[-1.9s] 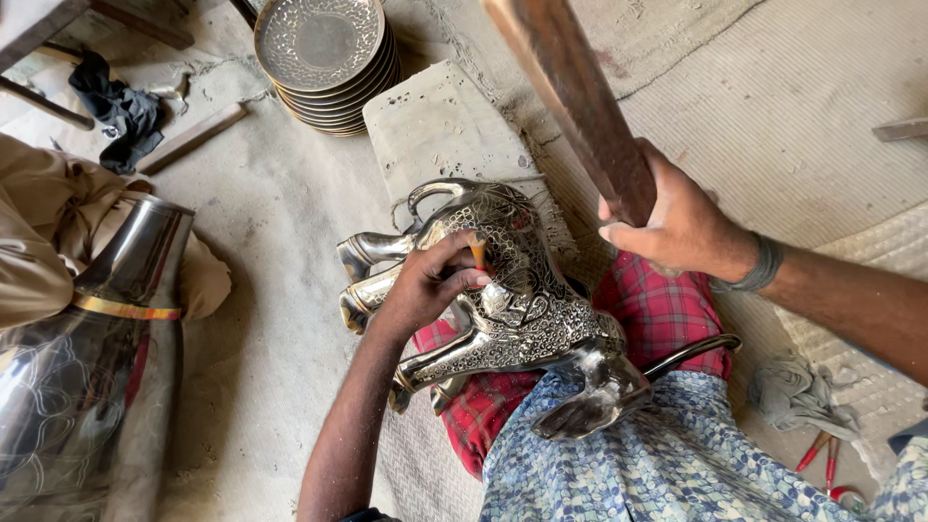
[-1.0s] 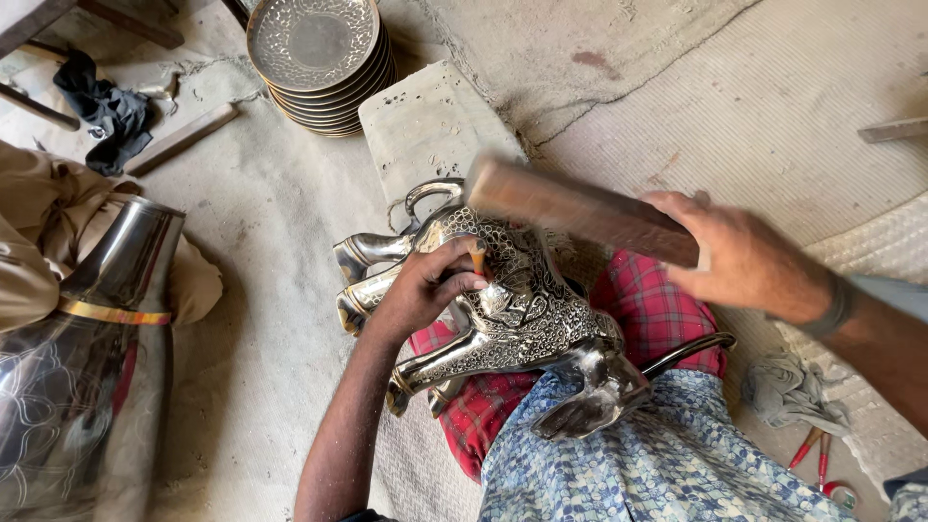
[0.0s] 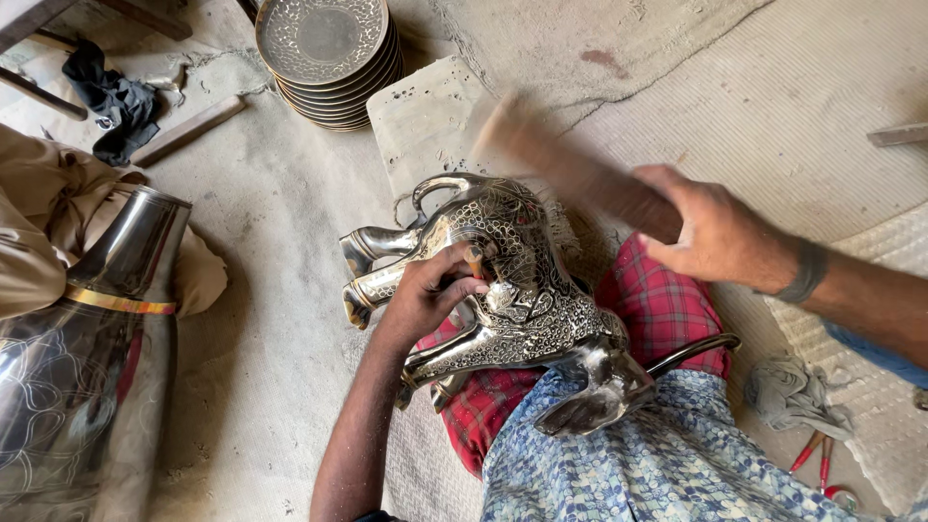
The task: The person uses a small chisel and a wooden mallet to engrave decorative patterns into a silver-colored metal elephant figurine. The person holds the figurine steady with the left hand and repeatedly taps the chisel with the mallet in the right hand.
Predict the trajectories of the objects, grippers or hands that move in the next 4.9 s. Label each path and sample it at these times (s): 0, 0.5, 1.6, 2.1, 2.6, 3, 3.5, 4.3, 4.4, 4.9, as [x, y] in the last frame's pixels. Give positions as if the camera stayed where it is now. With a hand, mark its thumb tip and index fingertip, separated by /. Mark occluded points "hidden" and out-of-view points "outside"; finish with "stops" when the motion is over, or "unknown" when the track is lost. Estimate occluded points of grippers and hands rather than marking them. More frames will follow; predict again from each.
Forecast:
wooden mallet bar: [606, 188] [610, 224] [630, 161] [614, 244] [630, 233] [602, 215] [604, 243] [616, 247] [621, 249] [612, 142]
left hand: [480, 291]/[481, 245] [480, 286]/[477, 250] [476, 285]/[474, 239] [476, 288]/[482, 262] [478, 290]/[479, 251] [477, 288]/[479, 255] [479, 293]/[480, 261] [474, 289]/[475, 267] [477, 290]/[476, 258] [485, 295]/[478, 258]
right hand: [645, 238]/[628, 177] [676, 249]/[643, 194] [657, 243]/[644, 185] [673, 270]/[652, 211] [690, 258]/[657, 197] [659, 245]/[639, 193] [660, 253]/[647, 194] [676, 291]/[660, 225] [673, 282]/[653, 221] [635, 249]/[625, 182]

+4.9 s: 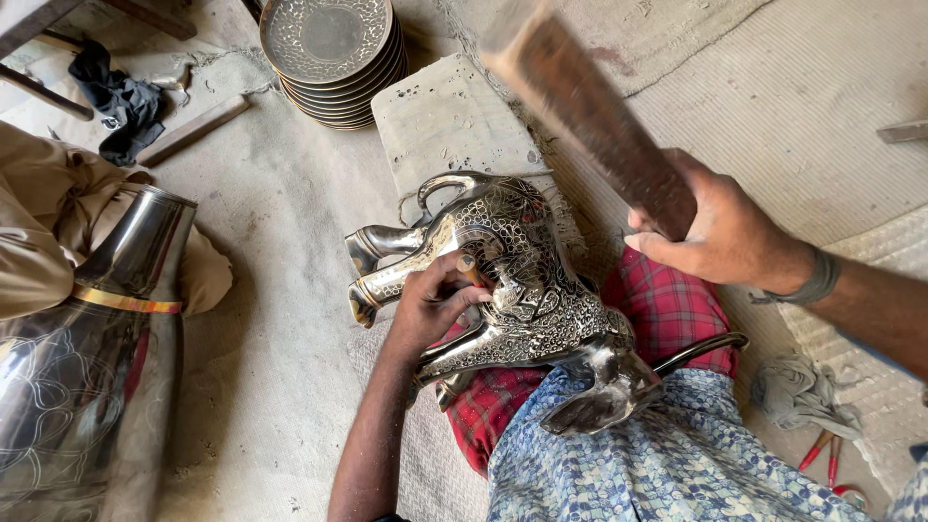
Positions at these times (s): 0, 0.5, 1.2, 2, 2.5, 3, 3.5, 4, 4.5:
wooden mallet bar: [609, 141] [581, 221] [580, 226] [581, 236] [583, 190] [607, 236] [656, 157] [615, 202] [623, 255]
small orange-handled chisel: [473, 274] [473, 276] [476, 279] [478, 283] [477, 270] [475, 271] [492, 279] [492, 280] [494, 288]
left hand: [484, 295]/[477, 258] [484, 297]/[477, 264] [484, 300]/[481, 275] [479, 294]/[479, 273] [483, 291]/[477, 259] [479, 287]/[477, 266] [498, 300]/[497, 265] [498, 299]/[500, 267] [495, 298]/[501, 278]
right hand: [634, 247]/[623, 181] [657, 249]/[622, 193] [648, 246]/[608, 192] [639, 236]/[602, 186] [627, 233]/[604, 179] [669, 255]/[639, 199] [642, 258]/[635, 192] [657, 259]/[632, 199] [682, 273]/[660, 223]

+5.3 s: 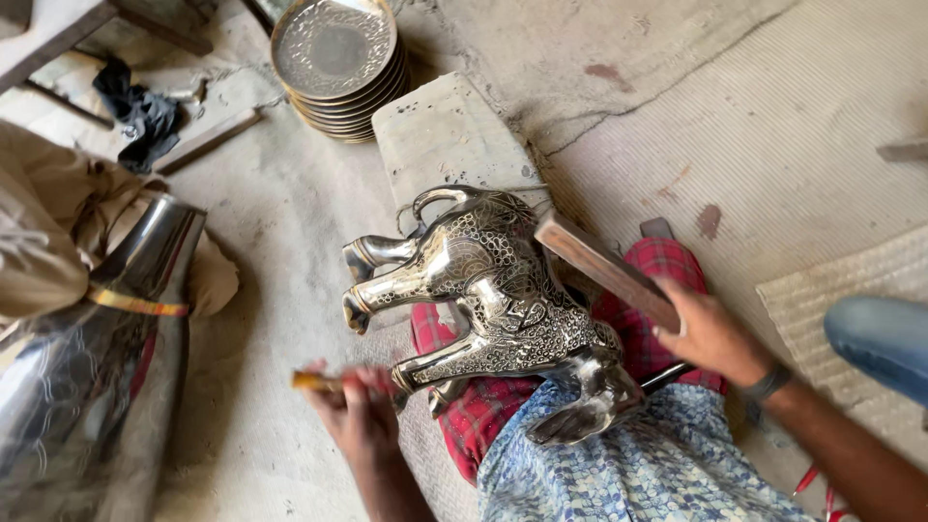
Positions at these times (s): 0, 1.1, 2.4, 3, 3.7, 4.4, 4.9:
wooden mallet bar: [621, 278] [574, 217] [565, 198] [539, 195] [566, 169] [596, 220] [552, 203]
small orange-handled chisel: [331, 383] [454, 280] [439, 277] [449, 275] [450, 281] [448, 279] [446, 288]
left hand: [358, 383]/[329, 362] [469, 301]/[451, 257] [458, 296]/[440, 255] [465, 300]/[446, 255] [463, 303]/[448, 262] [458, 300]/[445, 262] [461, 307]/[440, 267]
right hand: [653, 327]/[652, 273] [612, 241]/[587, 189] [622, 221]/[560, 175] [593, 218]/[535, 159] [605, 211]/[566, 152] [634, 220]/[569, 193] [593, 213]/[538, 163]

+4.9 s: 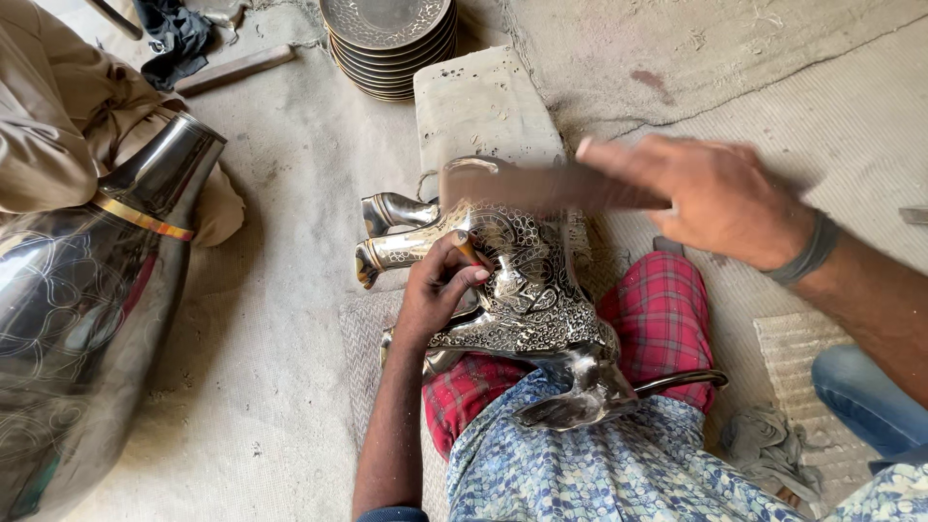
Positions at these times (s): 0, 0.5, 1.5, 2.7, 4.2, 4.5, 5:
wooden mallet bar: [602, 186] [606, 131] [595, 187] [603, 198] [607, 222] [603, 225] [606, 164]
small orange-handled chisel: [470, 254] [464, 262] [460, 264] [470, 264] [475, 275] [476, 272] [474, 266]
left hand: [481, 275]/[468, 232] [482, 279]/[468, 244] [479, 281]/[460, 251] [486, 281]/[469, 245] [489, 291]/[488, 277] [489, 292]/[489, 280] [481, 283]/[482, 254]
right hand: [637, 205]/[601, 141] [623, 218]/[607, 126] [628, 181]/[551, 154] [652, 197]/[584, 156] [653, 219]/[596, 179] [641, 231]/[598, 185] [632, 227]/[621, 155]

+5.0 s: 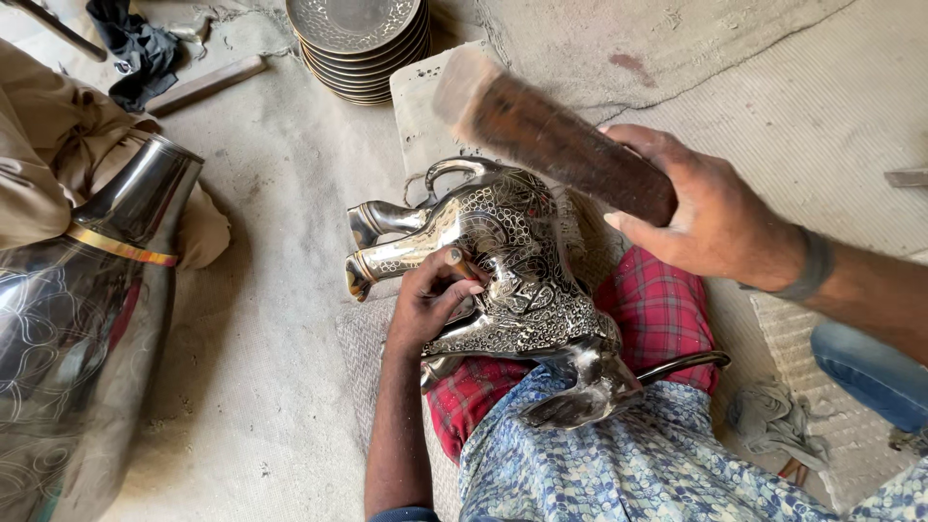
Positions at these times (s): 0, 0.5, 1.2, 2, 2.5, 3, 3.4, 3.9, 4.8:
wooden mallet bar: [587, 160] [596, 164] [598, 154] [601, 186] [644, 184] [667, 192] [612, 239] [644, 263] [664, 241]
small orange-handled chisel: [465, 270] [470, 267] [474, 262] [472, 253] [470, 247] [485, 245] [383, 296] [468, 365] [552, 256]
left hand: [474, 286]/[472, 257] [482, 283]/[480, 263] [486, 282]/[477, 248] [488, 272]/[476, 239] [487, 268]/[472, 226] [492, 267]/[481, 224] [417, 309]/[390, 282] [488, 390]/[478, 371] [550, 279]/[567, 251]
right hand: [619, 220]/[602, 150] [639, 201]/[604, 140] [645, 204]/[612, 142] [654, 205]/[619, 137] [684, 206]/[631, 153] [677, 194]/[632, 140] [644, 265]/[625, 207] [638, 317]/[652, 281] [664, 300]/[678, 250]

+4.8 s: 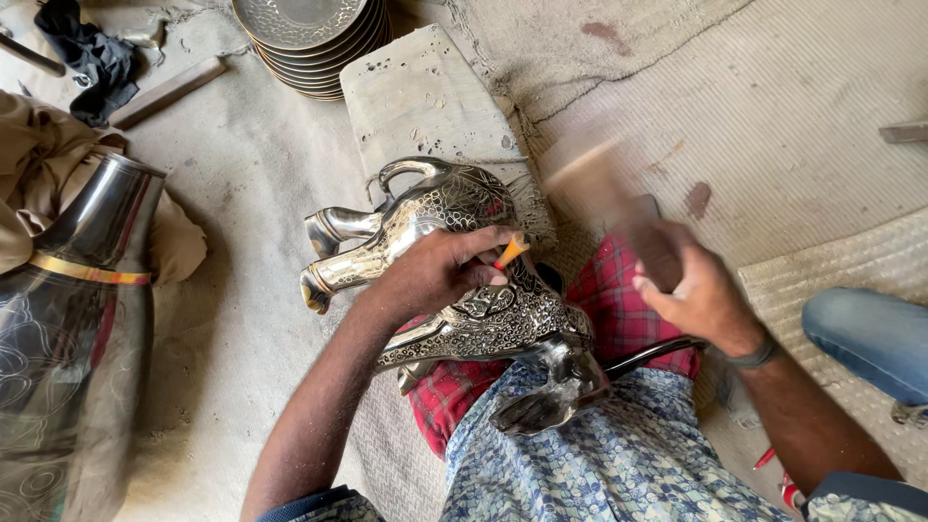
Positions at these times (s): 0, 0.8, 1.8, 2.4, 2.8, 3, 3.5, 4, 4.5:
wooden mallet bar: [631, 225] [632, 255] [680, 248] [637, 252] [582, 244] [524, 254] [489, 235] [457, 293] [505, 279]
small orange-handled chisel: [509, 255] [517, 263] [517, 275] [484, 267] [429, 307] [427, 304] hidden hidden hidden
left hand: [509, 279]/[524, 248] [513, 290]/[525, 247] [507, 294]/[531, 262] [481, 280]/[488, 258] [461, 304]/[424, 297] [458, 299]/[424, 294] [464, 301]/[431, 293] [469, 313]/[450, 299] [476, 313]/[455, 302]
right hand: [634, 286]/[645, 233] [651, 313]/[660, 258] [640, 308]/[652, 262] [635, 318]/[648, 270] [606, 327]/[589, 231] [596, 272]/[519, 197] [475, 240]/[379, 219] [488, 268]/[417, 243] [507, 283]/[424, 256]

